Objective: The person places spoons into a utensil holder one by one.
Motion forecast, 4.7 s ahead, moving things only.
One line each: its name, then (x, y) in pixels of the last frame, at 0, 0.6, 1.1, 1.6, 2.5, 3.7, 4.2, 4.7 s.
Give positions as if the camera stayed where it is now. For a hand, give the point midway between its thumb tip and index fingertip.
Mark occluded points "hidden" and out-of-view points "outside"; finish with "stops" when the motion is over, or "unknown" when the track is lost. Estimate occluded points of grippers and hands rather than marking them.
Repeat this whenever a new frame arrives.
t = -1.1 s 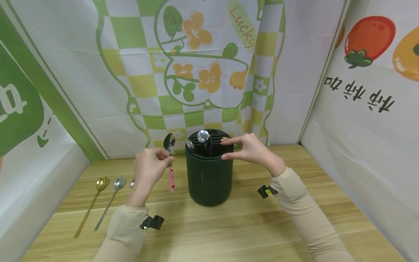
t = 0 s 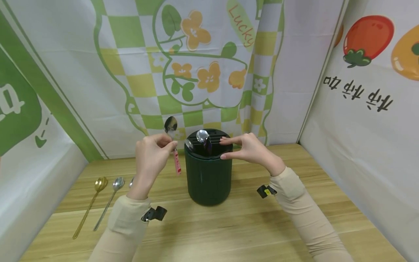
pink-handled spoon: (175, 146) (176, 140) (177, 133) (178, 127) (186, 122) (192, 132) (193, 136) hidden
left hand: (171, 143) (172, 135) (173, 129) (174, 121) (183, 120) (187, 128) (189, 132) (186, 133)

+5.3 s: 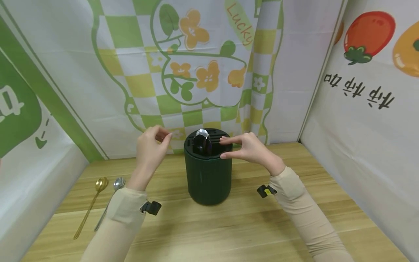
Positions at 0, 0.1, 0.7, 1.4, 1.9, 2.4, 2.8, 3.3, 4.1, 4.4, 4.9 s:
left hand: (166, 135) (161, 136) (143, 149) (133, 165) (131, 176) (130, 187) (127, 192) (126, 193) (127, 194) stops

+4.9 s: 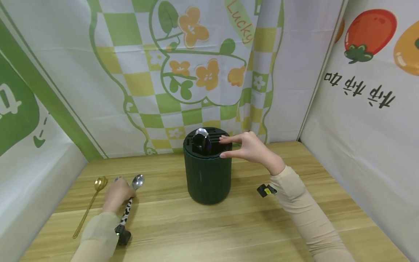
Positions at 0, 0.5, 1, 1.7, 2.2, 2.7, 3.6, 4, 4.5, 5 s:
spoon with black-and-white patterned handle: (130, 199) (132, 199) (134, 196) (139, 190) (142, 186) (147, 179) (157, 169) (161, 163) (164, 153) (167, 146)
left hand: (128, 195) (131, 194) (132, 191) (134, 183) (138, 180) (141, 174) (152, 162) (156, 155) (160, 147) (161, 140)

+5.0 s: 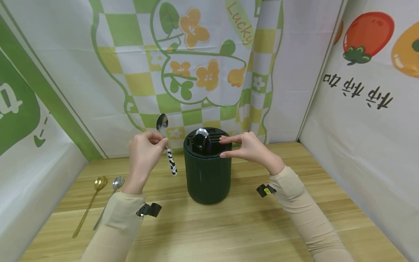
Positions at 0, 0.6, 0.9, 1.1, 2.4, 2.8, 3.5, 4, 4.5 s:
spoon with black-and-white patterned handle: (167, 146) (172, 138) (173, 134) (174, 131) (184, 123) (186, 125) (191, 132) (192, 136) (193, 140)
left hand: (162, 140) (166, 132) (167, 128) (168, 126) (177, 118) (179, 121) (185, 127) (187, 131) (188, 134)

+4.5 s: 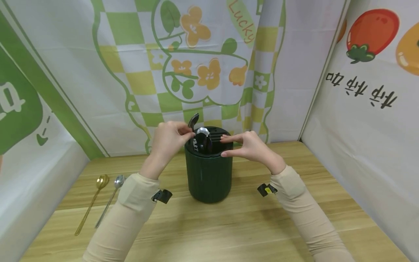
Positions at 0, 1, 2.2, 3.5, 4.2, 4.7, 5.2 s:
left hand: (189, 133) (167, 133) (126, 158) (110, 186) (108, 185) (110, 190) (114, 193)

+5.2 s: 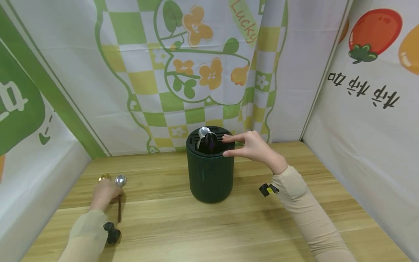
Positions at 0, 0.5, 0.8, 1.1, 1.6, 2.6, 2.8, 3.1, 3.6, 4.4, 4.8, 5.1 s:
long silver spoon: (120, 199) (123, 199) (124, 198) (126, 196) (131, 193) (147, 175) (149, 172) (154, 166) (160, 158) (170, 142) (175, 133) (177, 129)
left hand: (116, 192) (120, 193) (121, 193) (122, 191) (126, 187) (143, 167) (146, 163) (150, 158) (157, 151) (166, 135) (171, 127) (173, 123)

